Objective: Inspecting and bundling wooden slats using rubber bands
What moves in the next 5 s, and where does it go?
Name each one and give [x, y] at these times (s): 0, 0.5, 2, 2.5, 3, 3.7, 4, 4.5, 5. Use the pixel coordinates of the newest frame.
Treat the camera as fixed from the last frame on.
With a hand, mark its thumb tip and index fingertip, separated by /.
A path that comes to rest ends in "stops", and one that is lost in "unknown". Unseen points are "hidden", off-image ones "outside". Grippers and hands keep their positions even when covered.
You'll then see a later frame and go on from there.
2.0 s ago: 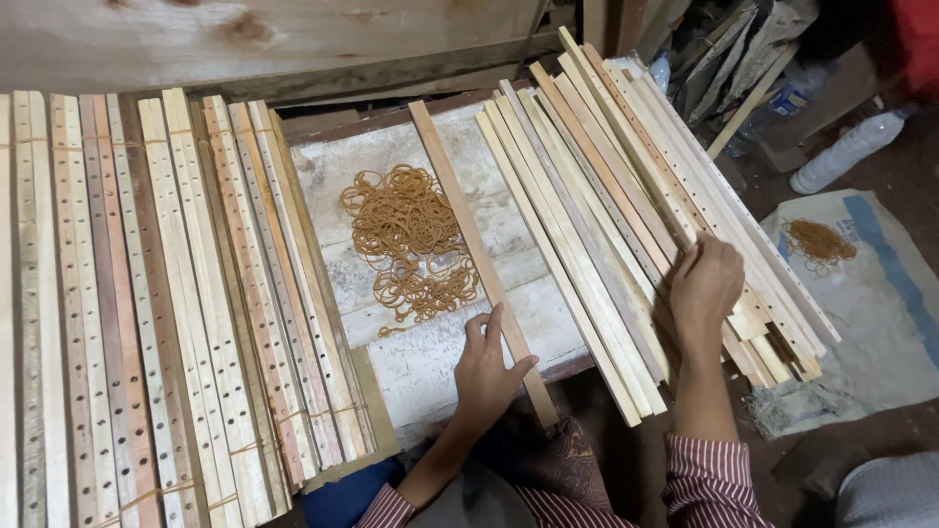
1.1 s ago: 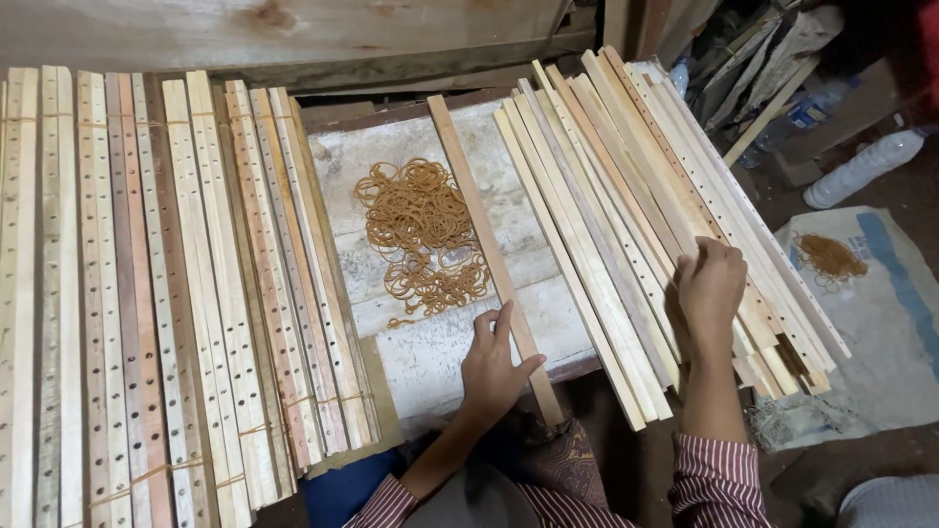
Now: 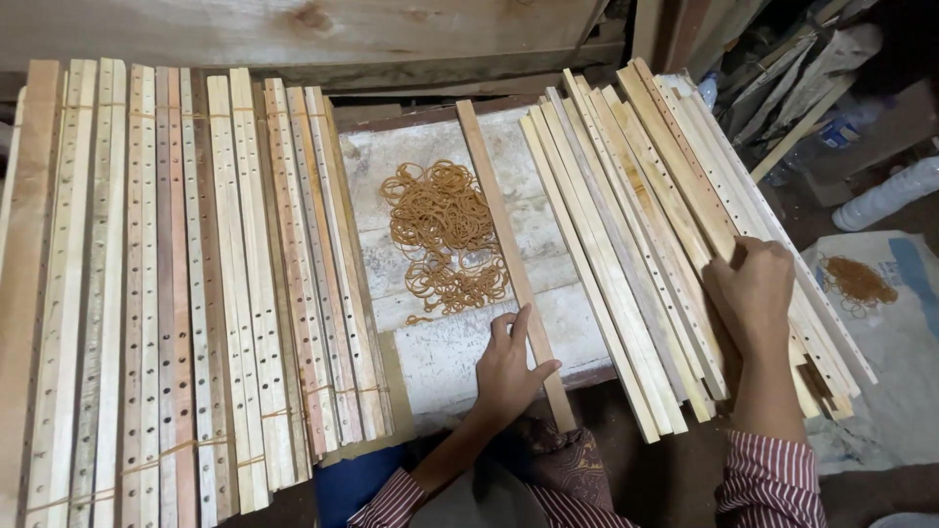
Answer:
brown wooden slat bundle: [514, 264] [514, 264] [502, 272] [533, 233] [447, 279] [222, 349] [215, 364] [222, 376] [242, 374]
pale drilled wooden slat: [701, 208] [630, 201] [495, 277] [527, 238] [438, 288] [214, 361] [210, 379] hidden hidden
left hand: [558, 366]/[527, 307] [551, 366]/[520, 310] [541, 407]/[499, 341] [520, 428]/[506, 381] [200, 392]/[192, 360] [296, 360]/[294, 338] [301, 379]/[300, 345] [401, 356]/[361, 319] [434, 362]/[421, 308]
right hand: [724, 268]/[732, 275] [612, 308]/[636, 291] [500, 315]/[495, 319] [516, 279]/[515, 265] [600, 219]/[593, 213] [412, 283]/[401, 276] [451, 288]/[450, 290] [455, 311]/[442, 286] [462, 323]/[454, 288]

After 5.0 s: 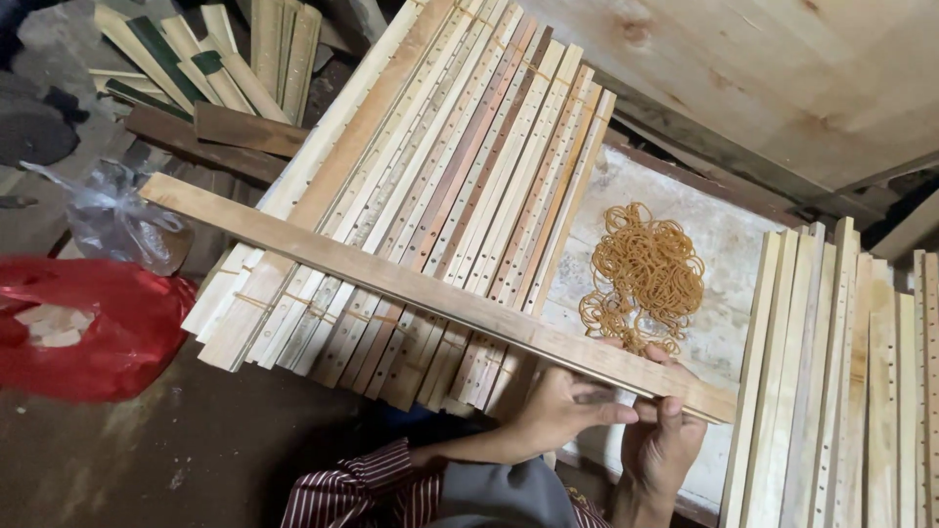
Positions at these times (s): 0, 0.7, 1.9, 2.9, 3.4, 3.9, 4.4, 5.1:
brown wooden slat bundle: [437, 296] [408, 296] [404, 307] stops
left hand: [630, 416]/[624, 354] [628, 389]/[626, 354] [634, 441]/[622, 393] [628, 442]/[620, 395] [629, 444]/[621, 396] [628, 440]/[620, 395] [629, 432]/[623, 388] [630, 440]/[623, 392]
right hand: [673, 401]/[661, 358] [681, 424]/[713, 383] [661, 333]/[665, 327] [649, 324]/[661, 322] [644, 311]/[663, 300] [704, 323]/[712, 326] [647, 310]/[651, 299] [640, 284]/[648, 252]

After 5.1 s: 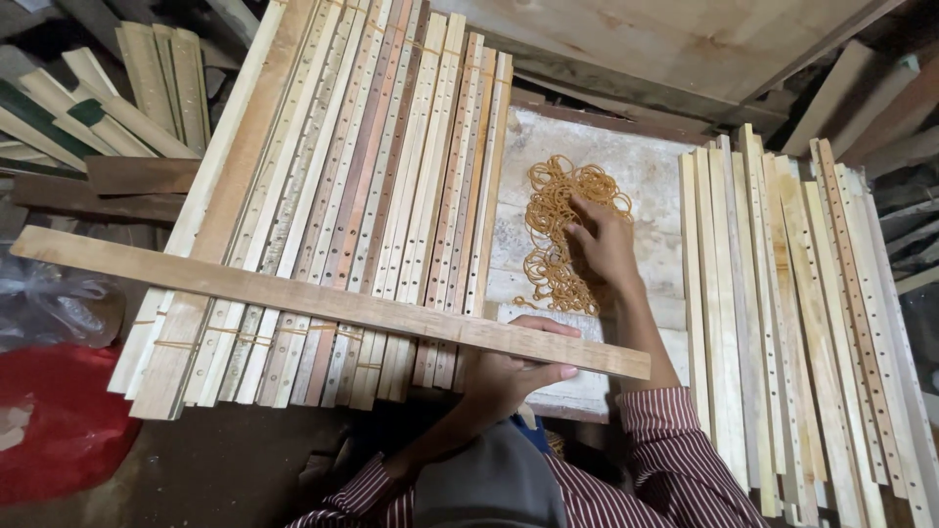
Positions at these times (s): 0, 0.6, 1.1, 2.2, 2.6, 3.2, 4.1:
brown wooden slat bundle: [333, 304] [319, 288] [318, 288] [357, 283] [335, 221] [593, 188] [593, 212]
tan rubber band: hidden [639, 267] [610, 322] [596, 343] [610, 354] [580, 372] [563, 377]
left hand: [579, 369]/[565, 329] [576, 336]/[559, 300] [574, 336]/[558, 301] [599, 353]/[586, 315] [599, 370]/[596, 331] [594, 319]/[587, 277] [580, 345]/[584, 308]
right hand: [571, 226]/[571, 195] [624, 268]/[637, 262] [590, 337]/[596, 313] [630, 370]/[628, 362] [645, 378]/[623, 360] [576, 381]/[570, 368] [564, 368]/[543, 365]

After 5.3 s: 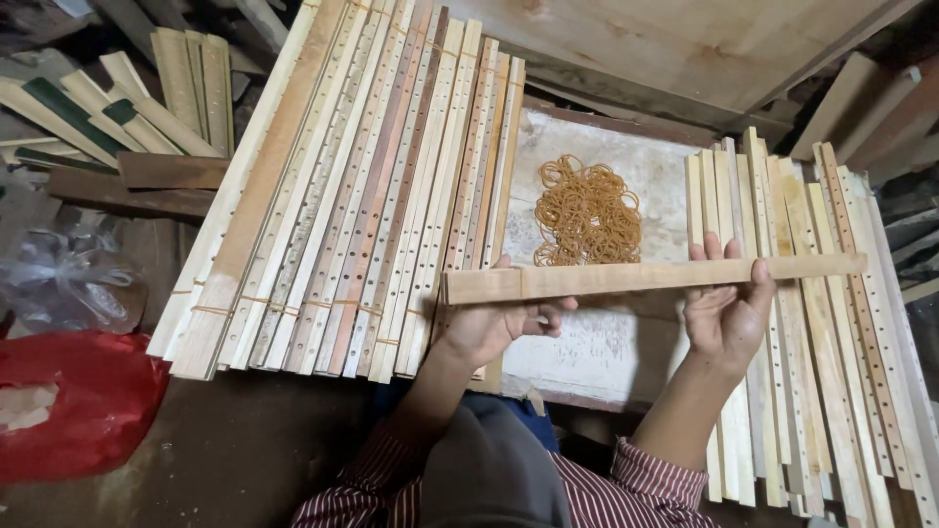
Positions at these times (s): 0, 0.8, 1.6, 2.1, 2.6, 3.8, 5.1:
brown wooden slat bundle: [654, 276] [385, 249] [340, 239] [331, 239] [339, 238] [355, 253] [354, 247]
tan rubber band: [522, 283] [140, 217] [122, 205] [133, 201] [137, 199] [152, 215] [141, 212]
left hand: [505, 261]/[569, 282] [454, 248]/[426, 220] [549, 275]/[535, 252] [554, 273]/[543, 256] [558, 276]/[547, 260] [588, 290]/[576, 268] [587, 281]/[571, 263]
right hand: [759, 265]/[733, 244] [624, 283]/[605, 261] [631, 288]/[622, 266] [610, 273]/[607, 271] [589, 269]/[598, 269] [589, 309]/[597, 300] [645, 321]/[627, 309]

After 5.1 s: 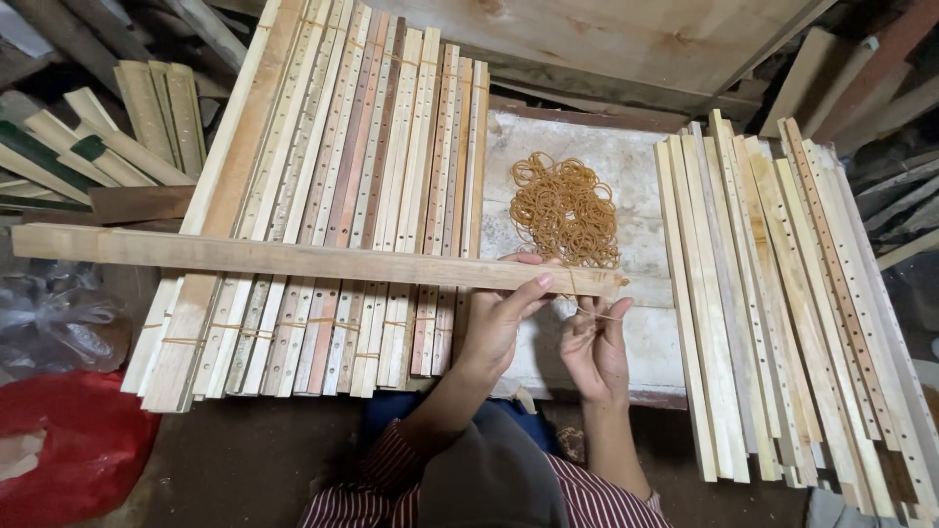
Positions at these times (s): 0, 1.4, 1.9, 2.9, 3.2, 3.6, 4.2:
brown wooden slat bundle: [321, 261] [532, 180] [571, 191] [391, 203] [175, 225] [149, 195] [163, 189]
tan rubber band: [581, 299] [554, 340] [552, 364] [419, 388] hidden hidden hidden
left hand: [556, 274]/[540, 258] [567, 316]/[555, 269] [572, 336]/[569, 288] [429, 349]/[421, 283] [234, 325]/[232, 253] [164, 258]/[183, 221] [166, 268]/[171, 229]
right hand: [624, 307]/[605, 297] [554, 338]/[544, 336] [541, 355]/[532, 364] [425, 491]/[405, 412] [208, 517]/[157, 482] [84, 436]/[47, 396] [133, 407]/[119, 356]

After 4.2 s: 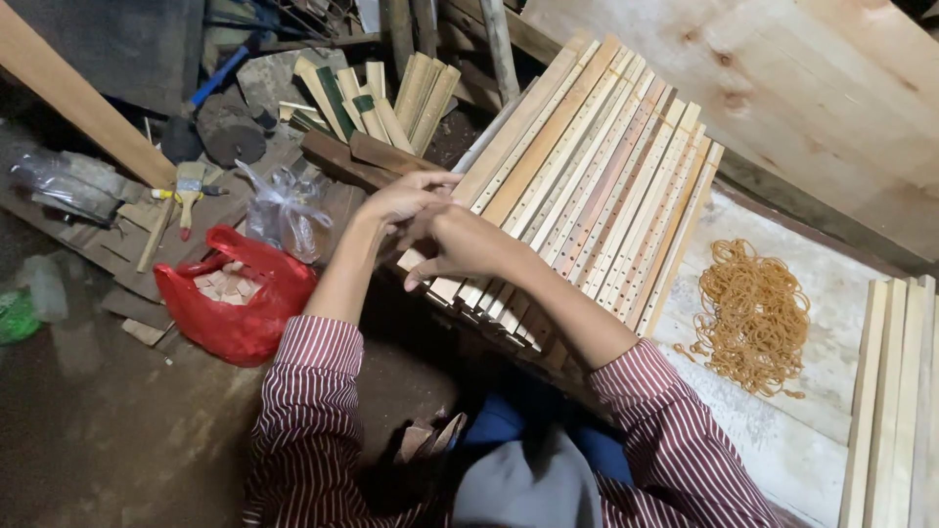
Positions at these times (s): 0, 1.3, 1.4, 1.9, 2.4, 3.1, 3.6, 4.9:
brown wooden slat bundle: [494, 153] [508, 148] [504, 152] [501, 151] [517, 153] [512, 156] [533, 146] [533, 146]
left hand: [452, 207]/[461, 182] [481, 173]/[479, 157] [486, 182]/[485, 164] [461, 196]/[465, 168] [492, 206]/[505, 170] [486, 207]/[488, 173] [503, 187]/[456, 136] [801, 501]/[797, 491]
right hand: [409, 291]/[409, 253] [587, 414]/[568, 393] [598, 414]/[580, 394] [619, 413]/[600, 395] [609, 355]/[596, 343] [600, 346]/[588, 334] [638, 362]/[625, 348] outside/[857, 517]

